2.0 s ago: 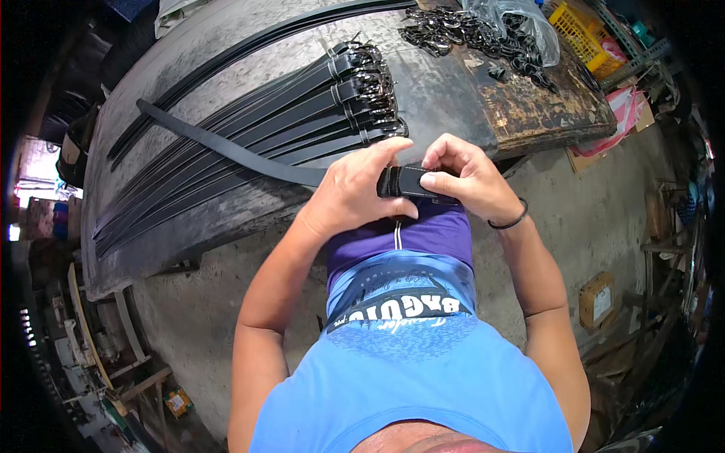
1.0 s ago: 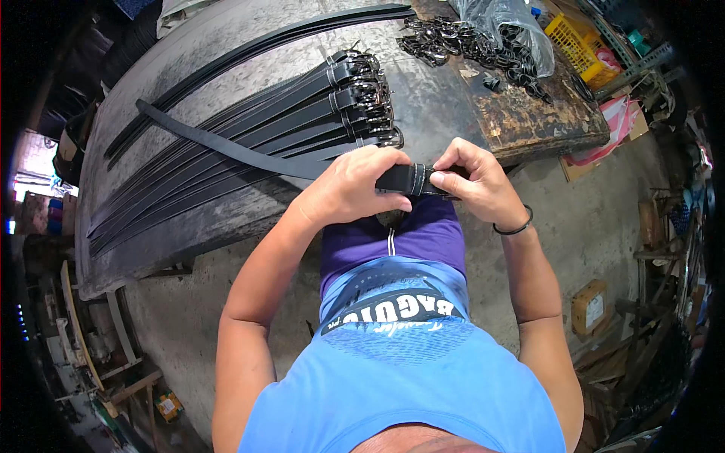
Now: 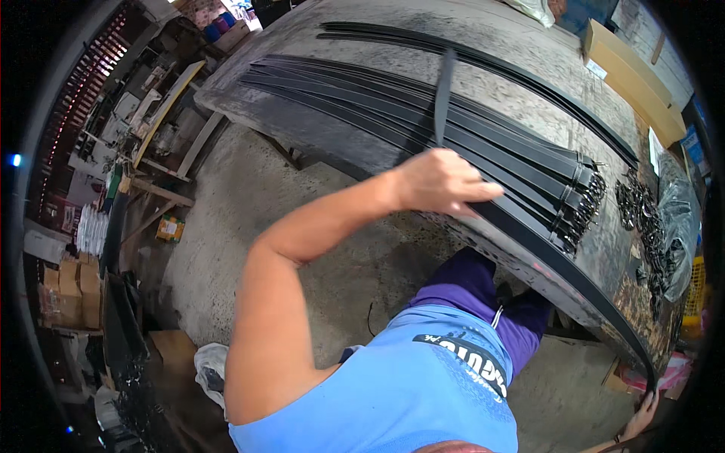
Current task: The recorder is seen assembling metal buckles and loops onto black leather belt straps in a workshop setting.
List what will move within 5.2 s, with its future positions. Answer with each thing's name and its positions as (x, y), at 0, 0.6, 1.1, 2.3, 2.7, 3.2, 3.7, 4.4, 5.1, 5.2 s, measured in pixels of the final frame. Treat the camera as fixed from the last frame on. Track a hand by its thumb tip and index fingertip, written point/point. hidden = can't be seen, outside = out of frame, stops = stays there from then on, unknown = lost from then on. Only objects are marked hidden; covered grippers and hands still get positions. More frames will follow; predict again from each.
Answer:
black leather belt with buckle: (515, 226) (475, 181) (448, 166) (427, 153) stops
black leather belt strap: hidden hidden hidden (534, 72) (537, 64) (444, 120) (442, 146) (477, 176) (463, 178) (463, 177)
black leather keeper loop: hidden hidden hidden hidden (639, 273) (631, 276) (626, 270) (615, 274) (593, 246) (593, 245)
left hand: (473, 219)/(498, 191) (238, 72)/(251, 43) (413, 133)/(411, 100) (587, 113)/(582, 99) (563, 46)/(560, 38) (443, 169)/(449, 172) (454, 198)/(459, 199) (537, 242)/(536, 246) (535, 261)/(532, 270) (535, 261)/(530, 269)
right hand: (652, 391)/(655, 384) (614, 300)/(615, 296) (565, 240)/(580, 236) (588, 268)/(590, 275) (623, 277)/(623, 275) (627, 278)/(635, 275) (624, 275)/(623, 267) (620, 284)/(623, 266) (595, 258)/(600, 236) (594, 257)/(602, 232)

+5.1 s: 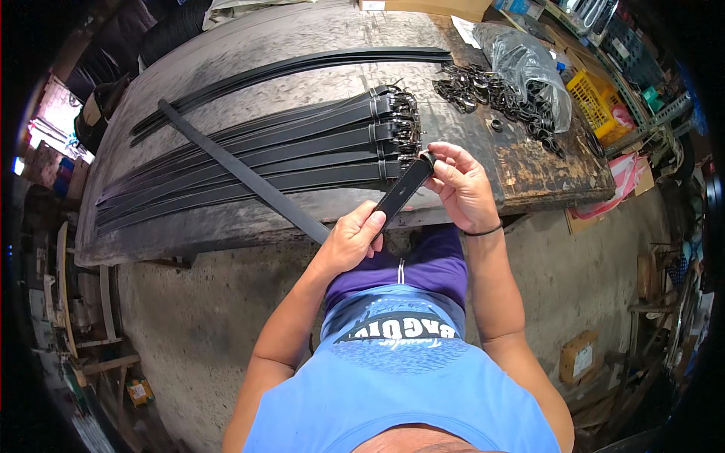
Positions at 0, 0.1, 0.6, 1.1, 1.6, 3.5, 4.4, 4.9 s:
black leather belt strap: (272, 197) (271, 196) (272, 198) (268, 192) (267, 190) (366, 260) (381, 223) (374, 227)
black leather keeper loop: (427, 157) (426, 158) (400, 186) (364, 202) (358, 204) (257, 245) (341, 244) (342, 239)
left hand: (383, 212)/(392, 219) (384, 213)/(390, 220) (377, 216)/(382, 214) (362, 203)/(368, 191) (360, 208)/(361, 193) (257, 248)/(264, 250) (347, 255)/(345, 253) (356, 253)/(348, 251)
right hand: (439, 165)/(432, 142) (436, 165)/(431, 138) (407, 183)/(403, 150) (383, 180)/(383, 178) (383, 187)/(383, 184) unknown

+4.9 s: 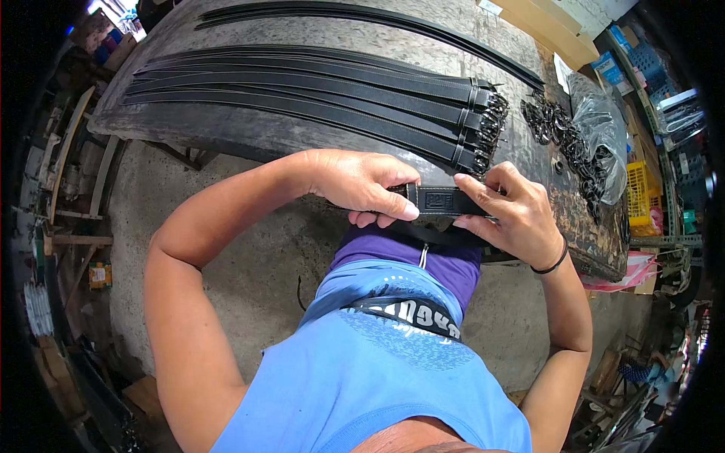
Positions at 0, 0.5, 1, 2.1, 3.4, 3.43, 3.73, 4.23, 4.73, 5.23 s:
black leather belt strap: (442, 200) (453, 214) (196, 10) (357, 83) (365, 94) (367, 94) (381, 94) (376, 90) (379, 78) (356, 84)
black leather keeper loop: (412, 198) (312, 130) hidden (464, 183) (511, 172) (513, 172) (502, 177) (439, 183) hidden hidden
metal belt buckle: hidden hidden hidden hidden hidden hidden hidden hidden (531, 132) (512, 154)
left hand: (418, 218)/(402, 213) (319, 140)/(321, 121) (288, 26)/outside (456, 192)/(457, 179) (449, 177)/(453, 181) (449, 178)/(453, 183) (448, 196)/(450, 201) (441, 184)/(444, 180) (434, 181)/(433, 182) (450, 174)/(454, 148)
right hand: (467, 225)/(462, 183) (629, 195)/(639, 173) (561, 33)/(558, 16) (467, 196)/(475, 174) (508, 181)/(508, 164) (518, 177)/(513, 161) (502, 184)/(502, 164) (512, 161)/(508, 160) (535, 128)/(538, 136) (509, 155)/(506, 153)

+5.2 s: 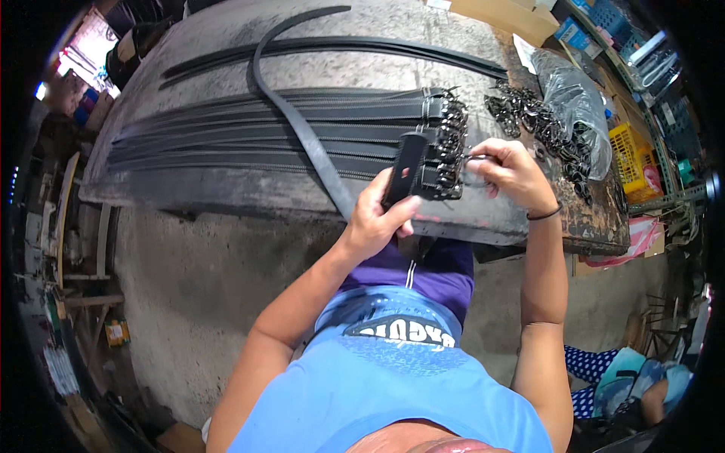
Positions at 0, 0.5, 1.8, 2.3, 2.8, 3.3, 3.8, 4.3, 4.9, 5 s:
black leather belt strap: (304, 133) (304, 148) (300, 159) (293, 160) (305, 170) (309, 149) (298, 159) (291, 159) (304, 147) (307, 146)
metal belt buckle: (476, 164) (444, 205) (464, 191) (448, 181) (428, 200) (440, 201) (464, 206) (478, 248) (483, 232) (482, 232)
left hand: (411, 202)/(414, 172) (419, 205)/(420, 211) (419, 225)/(442, 203) (411, 226)/(438, 207) (413, 193)/(424, 182) (419, 214)/(435, 178) (444, 212)/(443, 196) (451, 259)/(463, 211) (437, 252)/(440, 216) (441, 252)/(444, 217)
right hand: (471, 166)/(469, 164) (437, 206)/(436, 194) (474, 185)/(466, 181) (454, 172)/(451, 166) (438, 204)/(440, 189) (448, 179)/(439, 193) (472, 206)/(467, 200) (470, 231)/(475, 217) (468, 235)/(470, 229) (466, 235)/(468, 229)

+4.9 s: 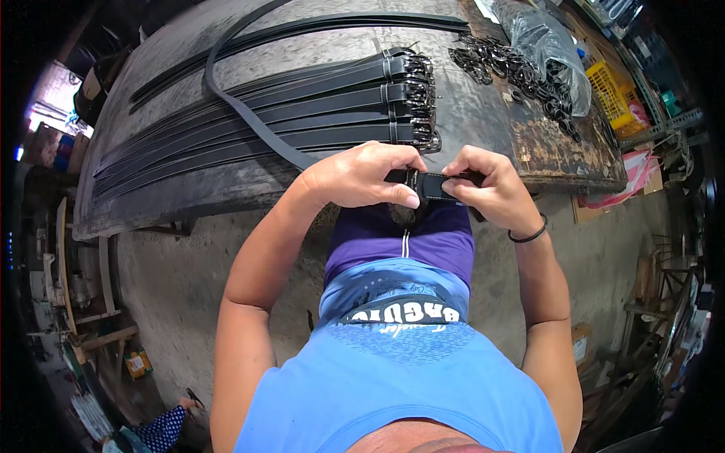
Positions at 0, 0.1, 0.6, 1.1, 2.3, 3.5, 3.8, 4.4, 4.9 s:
black leather belt strap: (258, 128) (261, 126) (258, 126) (252, 128) (297, 143) (258, 149) stops
black leather belt strap: hidden hidden hidden hidden hidden hidden (317, 20) (327, 25) (194, 5)
black leather keeper loop: (413, 187) (418, 186) (434, 174) (436, 170) (582, 177) hidden hidden hidden hidden
black leather keeper loop: (518, 96) (518, 96) (518, 96) hidden hidden (520, 93) (523, 94) (525, 91) (541, 105)
metal belt buckle: (467, 181) (466, 182) (469, 176) (459, 169) (595, 179) (435, 137) stops
left hand: (419, 210)/(418, 173) (424, 209)/(422, 173) (418, 193)/(427, 155) (425, 189)/(430, 151) (105, 188)/(98, 155) (382, 35)/(378, 20) (420, 26)/(406, 24) (419, 34)/(420, 22) unknown
right hand: (451, 187)/(452, 180) (449, 187)/(450, 181) (453, 174)/(454, 168) (451, 173)/(451, 164) (592, 177)/(590, 170) (510, 105)/(517, 91) (508, 107)/(513, 97) (507, 104)/(513, 95) (530, 101)/(529, 96)

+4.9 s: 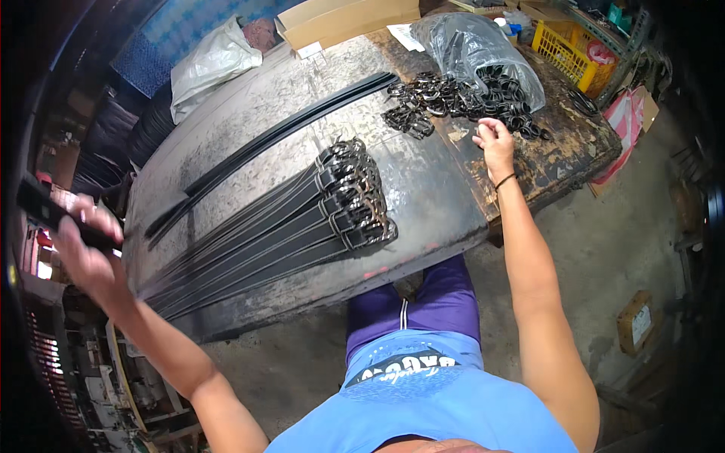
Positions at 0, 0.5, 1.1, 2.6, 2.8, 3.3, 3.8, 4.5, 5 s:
black leather belt strap: (136, 241) (258, 289) (266, 289) (270, 285) (271, 280) (260, 270) (253, 272) (255, 284) (255, 284)
black leather keeper loop: (487, 130) (376, 266) (369, 265) (363, 264) (362, 267) (334, 278) hidden hidden hidden
metal belt buckle: hidden hidden hidden hidden hidden (432, 125) (428, 125) (380, 255) (395, 232)
left hand: (64, 223)/(83, 208) (354, 270)/(356, 248) (371, 279)/(368, 276) (363, 279)/(362, 252) (362, 276)/(360, 241) (340, 281)/(337, 266) (330, 285)/(332, 281) (363, 277)/(368, 278) (348, 267)/(359, 258)
right hand: (480, 126)/(478, 120) (387, 252)/(369, 244) (382, 262)/(362, 251) (372, 262)/(372, 247) (363, 268)/(367, 261) (431, 129)/(430, 125) (421, 126)/(432, 126) (373, 257)/(373, 249) (390, 232)/(388, 226)

